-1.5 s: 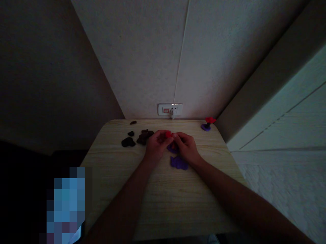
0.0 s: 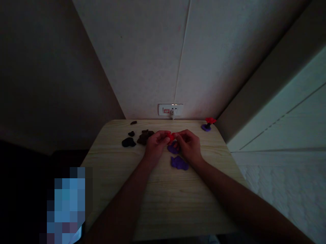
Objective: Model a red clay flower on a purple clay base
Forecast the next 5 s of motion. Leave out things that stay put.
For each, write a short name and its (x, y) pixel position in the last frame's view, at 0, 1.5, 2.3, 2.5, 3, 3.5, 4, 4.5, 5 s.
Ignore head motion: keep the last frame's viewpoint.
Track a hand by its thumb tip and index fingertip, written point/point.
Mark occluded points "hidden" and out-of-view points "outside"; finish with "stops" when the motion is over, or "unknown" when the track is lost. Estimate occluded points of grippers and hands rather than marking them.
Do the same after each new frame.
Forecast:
right hand: (174, 134)/(176, 137) (171, 139)/(168, 142) (169, 141)/(169, 143) (169, 141)/(169, 142) (172, 137)/(175, 133) (169, 140)/(169, 135) (172, 139)/(171, 143) (176, 136)/(171, 143) (171, 139)/(175, 145)

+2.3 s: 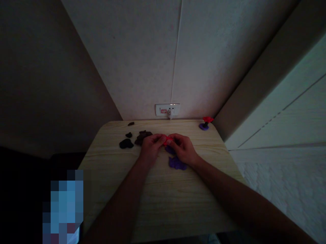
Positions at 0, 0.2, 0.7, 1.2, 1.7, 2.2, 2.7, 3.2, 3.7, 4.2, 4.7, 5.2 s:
left hand: (168, 137)/(167, 139) (168, 137)/(167, 139) (168, 135)/(167, 133) (168, 137)/(165, 134) (169, 137)/(168, 137) (171, 139)/(173, 133) (169, 136)/(170, 134) (168, 135)/(167, 137) (173, 140)/(173, 138) (171, 137)/(170, 136) stops
right hand: (166, 141)/(166, 144) (167, 141)/(167, 143) (170, 138)/(172, 134) (166, 141)/(166, 135) (169, 139)/(168, 144) (173, 137)/(169, 144) (168, 139)/(172, 146) (168, 143)/(168, 138) (170, 142)/(170, 140) (169, 141)/(170, 138) (167, 142)/(169, 142) (167, 141)/(164, 136)

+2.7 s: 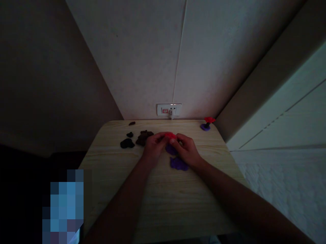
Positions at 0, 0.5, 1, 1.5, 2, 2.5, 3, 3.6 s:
left hand: (171, 136)/(171, 134) (170, 135)/(169, 137) (175, 140)/(174, 138) (172, 137)/(172, 136) (169, 137)/(168, 138) (169, 137)/(170, 137) (170, 140)/(169, 138) (165, 131)/(169, 130)
right hand: (170, 140)/(174, 146) (170, 143)/(170, 138) (172, 142)/(172, 140) (170, 141)/(171, 138) (168, 142)/(170, 142) (168, 141)/(166, 136) (170, 142)/(170, 144) (167, 141)/(170, 140)

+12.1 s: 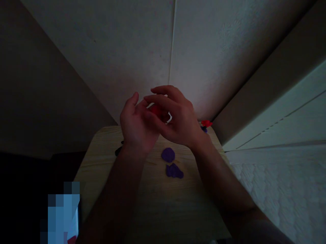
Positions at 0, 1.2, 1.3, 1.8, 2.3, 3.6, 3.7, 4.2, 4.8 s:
red clay lump: (157, 111) (154, 128) (154, 128) (170, 137) (174, 144) (167, 152) stops
left hand: (138, 88)/(157, 96) (150, 125)/(151, 124) (150, 127)/(152, 126) (165, 153)/(160, 148) (169, 153)/(166, 150) (169, 152)/(166, 147) (169, 153)/(166, 148) (170, 154)/(166, 149) (167, 152)/(167, 144)
right hand: (149, 113)/(145, 102) (154, 130)/(150, 130) (155, 131)/(153, 132) (172, 142)/(166, 134) (172, 150)/(173, 140) (170, 153)/(169, 140) (168, 155)/(166, 146) (168, 154)/(165, 149) (167, 158)/(165, 145)

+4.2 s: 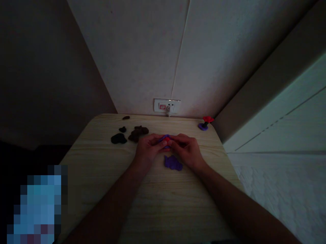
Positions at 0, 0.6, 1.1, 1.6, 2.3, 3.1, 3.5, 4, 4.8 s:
right hand: (168, 142)/(166, 138) (168, 146)/(165, 134) (167, 153)/(165, 138) (166, 149)/(164, 139) (165, 151)/(167, 140) (169, 145)/(165, 144) (167, 146)/(160, 145) (167, 152)/(168, 138) (166, 146)/(168, 138)

